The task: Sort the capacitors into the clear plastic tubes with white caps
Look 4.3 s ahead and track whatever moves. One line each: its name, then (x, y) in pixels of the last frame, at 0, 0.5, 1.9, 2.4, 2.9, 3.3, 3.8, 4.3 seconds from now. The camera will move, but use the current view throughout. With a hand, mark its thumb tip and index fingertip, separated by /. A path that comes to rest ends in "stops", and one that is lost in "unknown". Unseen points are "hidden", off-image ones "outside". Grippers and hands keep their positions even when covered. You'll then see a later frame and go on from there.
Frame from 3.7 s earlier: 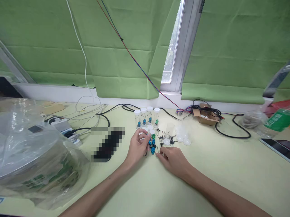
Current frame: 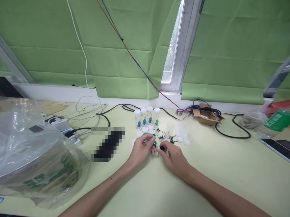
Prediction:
left hand: (156, 137)/(156, 141) (157, 137)/(156, 141) (159, 141)/(158, 142) (160, 141)/(158, 141) (159, 141)/(157, 140) (160, 142)/(158, 140) (160, 143)/(161, 141) (161, 147)/(162, 143)
right hand: (160, 149)/(160, 150) (160, 151)/(161, 152) (160, 151)/(161, 150) (160, 150)/(161, 148) (160, 149)/(162, 149) (161, 147)/(161, 150) (163, 143)/(161, 150) (164, 141)/(163, 153)

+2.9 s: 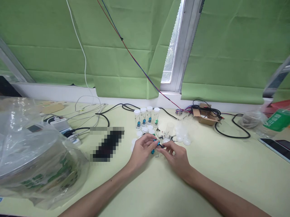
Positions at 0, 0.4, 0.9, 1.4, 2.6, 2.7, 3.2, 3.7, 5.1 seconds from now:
left hand: (159, 141)/(157, 140) (159, 142)/(158, 140) (160, 143)/(161, 141) (161, 147)/(162, 143) (158, 145)/(159, 141) (158, 146)/(160, 141) (159, 147)/(162, 143) (161, 148)/(164, 144) (159, 147)/(162, 143)
right hand: (160, 149)/(161, 149) (160, 147)/(160, 150) (163, 143)/(160, 150) (164, 140)/(163, 153) (161, 143)/(160, 144) (162, 143)/(161, 145) (163, 141)/(162, 151) (165, 139)/(163, 155) (164, 141)/(163, 152)

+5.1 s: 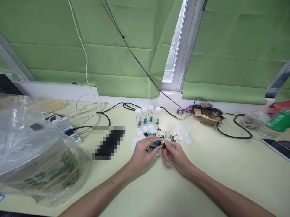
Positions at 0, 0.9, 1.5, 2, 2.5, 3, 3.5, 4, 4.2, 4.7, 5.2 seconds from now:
right hand: (165, 140)/(164, 151) (164, 141)/(163, 146) (164, 141)/(164, 149) (166, 139)/(164, 154) (166, 138)/(165, 154) (163, 142)/(163, 146) (165, 140)/(164, 152) (166, 139)/(166, 157) (166, 138)/(165, 157) (163, 142)/(162, 145) (164, 141)/(164, 151)

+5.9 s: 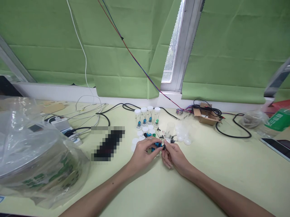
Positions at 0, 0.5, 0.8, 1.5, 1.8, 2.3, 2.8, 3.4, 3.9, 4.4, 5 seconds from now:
left hand: (161, 148)/(163, 143) (160, 144)/(160, 140) (161, 144)/(160, 141) (162, 147)/(162, 143) (162, 147)/(162, 143) (160, 143)/(160, 141) (161, 145)/(162, 142) (162, 146)/(162, 142) (157, 138)/(161, 138) stops
right hand: (166, 139)/(165, 157) (162, 141)/(161, 145) (162, 142)/(162, 147) (165, 139)/(163, 155) (166, 138)/(164, 156) (161, 144)/(160, 145) (163, 142)/(162, 151) (166, 140)/(163, 155) (161, 143)/(161, 145) (161, 145)/(161, 146) (162, 143)/(162, 153)

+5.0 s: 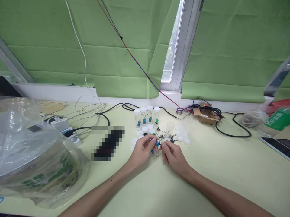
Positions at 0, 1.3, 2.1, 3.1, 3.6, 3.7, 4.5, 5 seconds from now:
right hand: (162, 143)/(162, 152) (162, 142)/(161, 154) (161, 145)/(162, 151) (161, 146)/(161, 145) (162, 144)/(165, 155) (162, 143)/(166, 155) (161, 147)/(160, 147) (162, 144)/(165, 154)

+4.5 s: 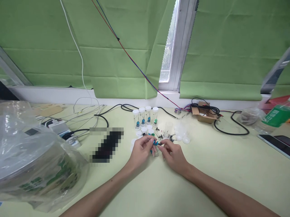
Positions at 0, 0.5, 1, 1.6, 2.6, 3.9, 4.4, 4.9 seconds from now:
right hand: (160, 147)/(160, 147) (161, 144)/(164, 154) (159, 148)/(160, 145) (160, 144)/(163, 154) (159, 148)/(160, 147) (159, 147)/(159, 146) (161, 144)/(163, 155) (162, 143)/(163, 155)

